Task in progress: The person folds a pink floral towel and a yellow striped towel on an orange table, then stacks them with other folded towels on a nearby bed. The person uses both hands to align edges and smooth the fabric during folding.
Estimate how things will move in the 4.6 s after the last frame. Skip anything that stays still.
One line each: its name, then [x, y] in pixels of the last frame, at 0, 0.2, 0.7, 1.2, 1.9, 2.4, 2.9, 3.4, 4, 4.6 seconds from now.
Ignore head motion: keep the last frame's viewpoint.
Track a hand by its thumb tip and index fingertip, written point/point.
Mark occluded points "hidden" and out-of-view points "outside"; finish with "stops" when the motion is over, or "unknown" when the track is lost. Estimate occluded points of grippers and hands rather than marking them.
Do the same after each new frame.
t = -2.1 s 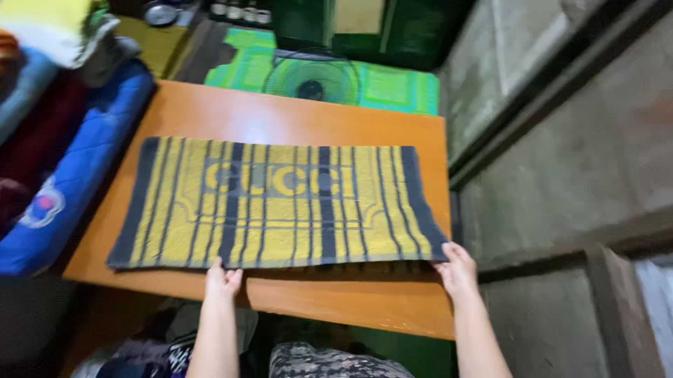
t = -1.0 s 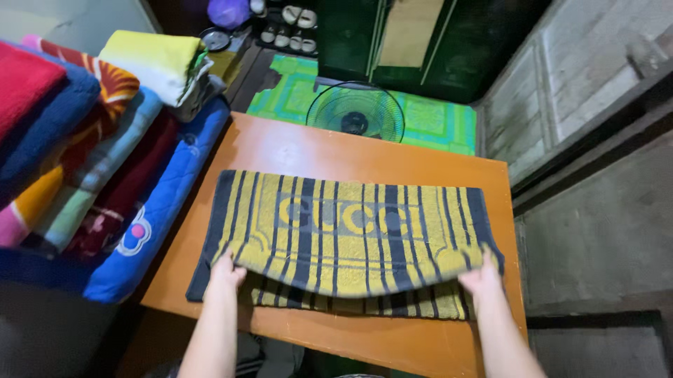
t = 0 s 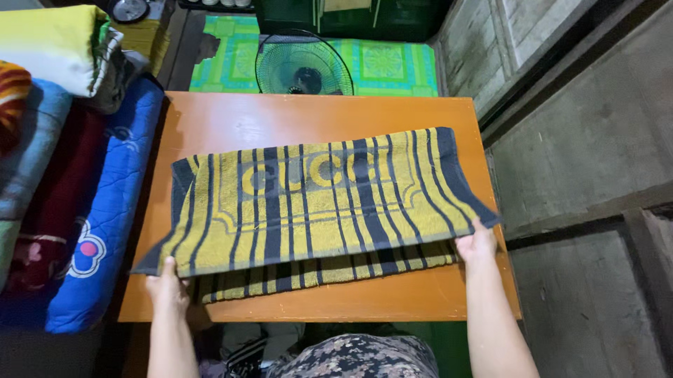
left hand: [172, 257]/[168, 255] [171, 260]/[166, 259] [167, 271]/[144, 262] [198, 273]/[145, 286] [339, 269]/[344, 255] [335, 261]/[340, 251] [337, 282]/[342, 262] [337, 285]/[342, 269] [306, 279]/[295, 269] [252, 265]/[254, 270]
right hand: [476, 216]/[473, 209] [489, 218]/[493, 211] [487, 233]/[493, 225] [473, 243]/[478, 236] [470, 244]/[470, 236] [474, 245]/[468, 238] [485, 239]/[479, 234] [491, 243]/[497, 239] [408, 262]/[413, 235] [410, 262]/[413, 235]

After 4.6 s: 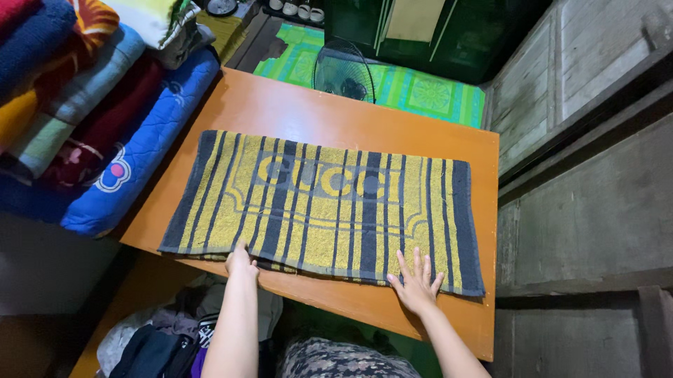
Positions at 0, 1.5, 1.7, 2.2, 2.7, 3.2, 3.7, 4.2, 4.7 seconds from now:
left hand: [244, 237]/[244, 244] [184, 238]/[174, 240] [176, 230]/[149, 227] [273, 223]/[267, 201] [277, 200]/[269, 181] [311, 173]/[306, 153] [249, 148]/[235, 135] [242, 164]/[228, 149] [228, 184]/[216, 168]
right hand: [389, 276]/[399, 253] [386, 271]/[400, 245] [381, 259]/[396, 237] [337, 247]/[349, 226] [339, 249]/[350, 232] [368, 192]/[376, 176] [419, 171]/[433, 160] [409, 183]/[426, 169] [413, 242]/[433, 231]

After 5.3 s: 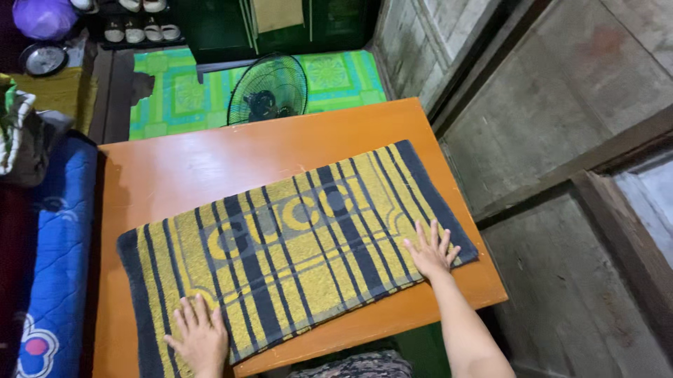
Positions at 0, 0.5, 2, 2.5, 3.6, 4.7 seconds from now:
yellow and dark striped Gucci towel: [294, 257] [294, 257] [294, 257] [305, 253] [273, 266] [300, 248]
left hand: [216, 309]/[195, 294] [281, 287]/[262, 271] [401, 310]/[375, 279] [403, 310]/[376, 277] [238, 307]/[242, 292] [264, 312]/[257, 295]
right hand: [405, 242]/[419, 221] [413, 256]/[419, 231] [444, 249]/[458, 226] [438, 229]/[450, 223] [330, 213]/[325, 181] [350, 244]/[351, 221]

